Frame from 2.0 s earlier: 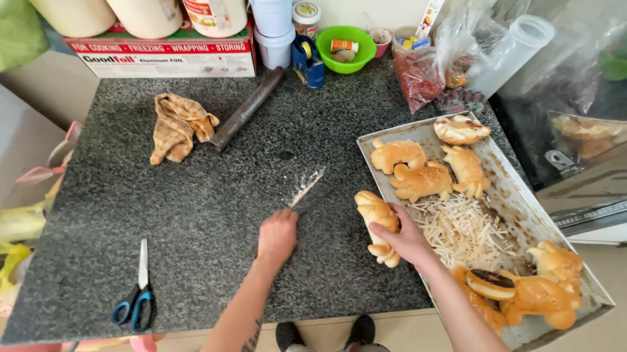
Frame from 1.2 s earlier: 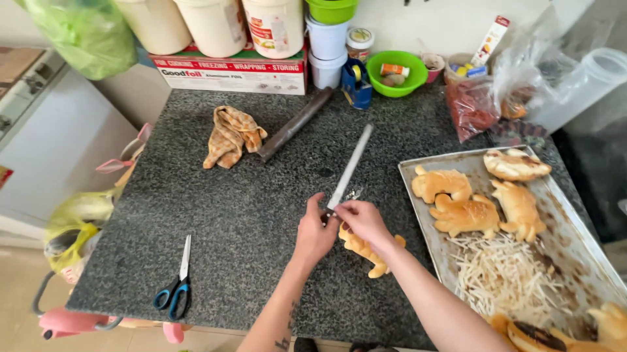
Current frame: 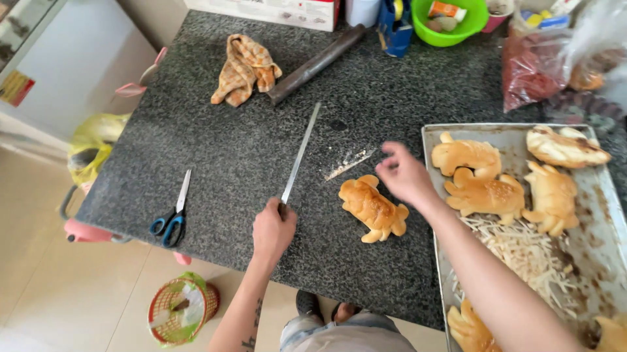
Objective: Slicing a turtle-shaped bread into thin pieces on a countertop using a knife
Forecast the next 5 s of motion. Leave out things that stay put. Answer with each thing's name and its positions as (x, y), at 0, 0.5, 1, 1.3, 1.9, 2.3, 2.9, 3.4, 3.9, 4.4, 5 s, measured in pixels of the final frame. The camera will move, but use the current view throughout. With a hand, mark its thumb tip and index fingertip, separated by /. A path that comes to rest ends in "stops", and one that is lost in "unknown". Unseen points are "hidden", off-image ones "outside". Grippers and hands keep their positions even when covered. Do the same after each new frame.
long serrated bread knife: (297, 166) (304, 187) (330, 215) (331, 216) (336, 214) (337, 209) (325, 228) (327, 227) (333, 217) (329, 224) (318, 242)
turtle-shaped bread: (373, 207) (360, 207) (368, 202) stops
left hand: (289, 211)/(287, 217) (292, 229)/(286, 229) (323, 244)/(317, 244) (321, 248)/(316, 246) (323, 247)/(319, 244) (324, 244)/(321, 234) (309, 262)/(307, 258) (313, 259)/(309, 258) (320, 249)/(316, 248) (318, 260)/(312, 253) (300, 279)/(297, 278)
right hand: (377, 168)/(384, 148) (360, 226)/(363, 189) (351, 206)/(356, 185) stops

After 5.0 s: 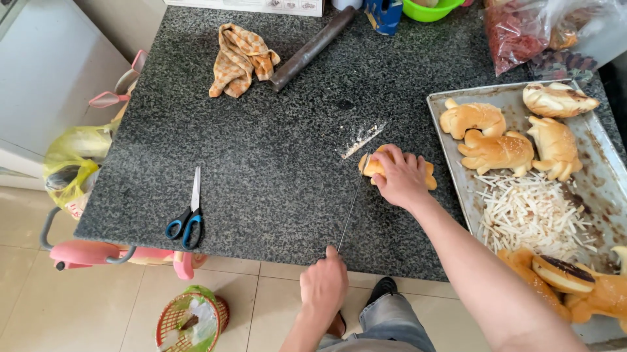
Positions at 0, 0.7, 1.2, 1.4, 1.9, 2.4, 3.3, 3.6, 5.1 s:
long serrated bread knife: (348, 221) (349, 204) (366, 199) (364, 199) (364, 199) (362, 203) (360, 205) (360, 202) (353, 218)
left hand: (338, 260)/(334, 260) (341, 236)/(335, 240) (358, 234)/(350, 228) (358, 235)/(347, 226) (358, 234)/(351, 236) (353, 242)/(344, 230) (353, 239)/(347, 235) (347, 237)/(347, 237) (344, 254)/(339, 259)

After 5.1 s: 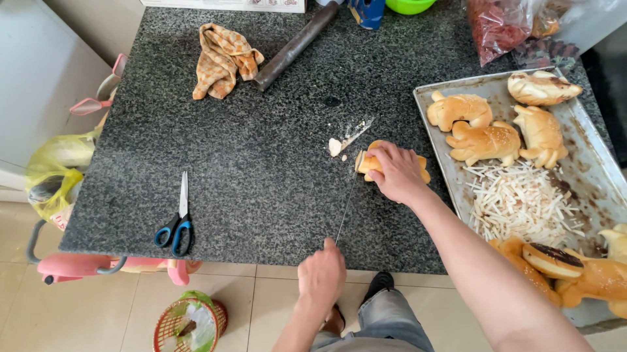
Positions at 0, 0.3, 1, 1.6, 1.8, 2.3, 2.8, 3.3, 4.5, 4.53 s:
long serrated bread knife: (344, 216) (340, 225) (341, 198) (357, 193) (357, 194) (355, 198) (352, 202) (353, 196) (349, 204) (350, 201)
left hand: (337, 253)/(331, 257) (329, 264)/(325, 269) (334, 231)/(328, 234) (348, 228)/(339, 219) (351, 231)/(342, 223) (346, 238)/(339, 228) (346, 243)/(338, 233) (348, 235)/(341, 227) (342, 241)/(337, 243) (345, 236)/(340, 235)

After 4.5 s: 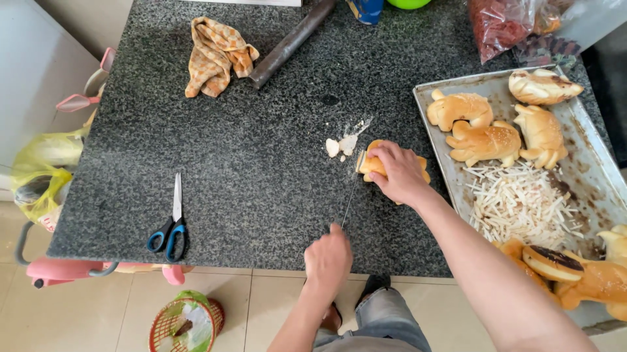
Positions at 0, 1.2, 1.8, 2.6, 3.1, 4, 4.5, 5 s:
long serrated bread knife: (349, 203) (338, 234) (344, 212) (337, 229) (353, 191) (358, 192) (355, 198) (356, 192)
left hand: (343, 240)/(338, 239) (330, 276)/(323, 279) (336, 247)/(331, 250) (325, 269)/(321, 276) (345, 228)/(339, 234) (354, 232)/(344, 222) (348, 238)/(340, 228) (351, 228)/(343, 220)

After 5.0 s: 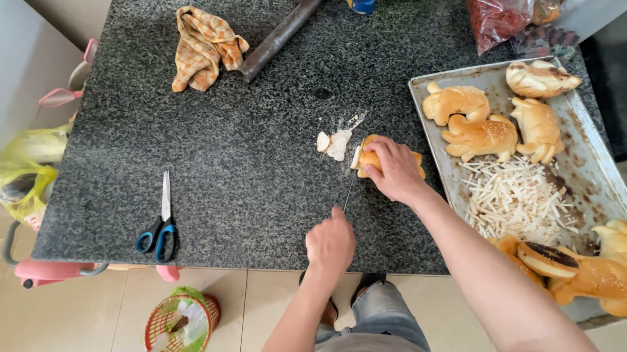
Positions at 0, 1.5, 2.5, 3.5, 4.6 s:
long serrated bread knife: (350, 189) (347, 188) (338, 221) (352, 182) (355, 181)
left hand: (344, 226)/(336, 217) (339, 224)/(336, 224) (330, 262)/(324, 262) (348, 217)/(340, 218) (348, 219)/(342, 216)

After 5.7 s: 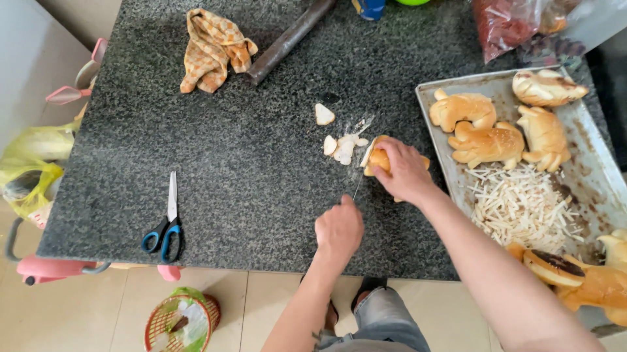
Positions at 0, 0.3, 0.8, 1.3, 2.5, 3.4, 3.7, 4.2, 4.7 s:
long serrated bread knife: (360, 180) (357, 189) (362, 180) (359, 181) (362, 175) (357, 186) (360, 182) (346, 218) (329, 192)
left hand: (356, 215)/(347, 208) (352, 228)/(343, 216) (357, 215)/(348, 203) (354, 213)/(344, 206) (355, 207)/(348, 197) (349, 220)/(345, 221) (354, 213)/(348, 212) (335, 259)/(326, 243) (321, 223)/(314, 231)

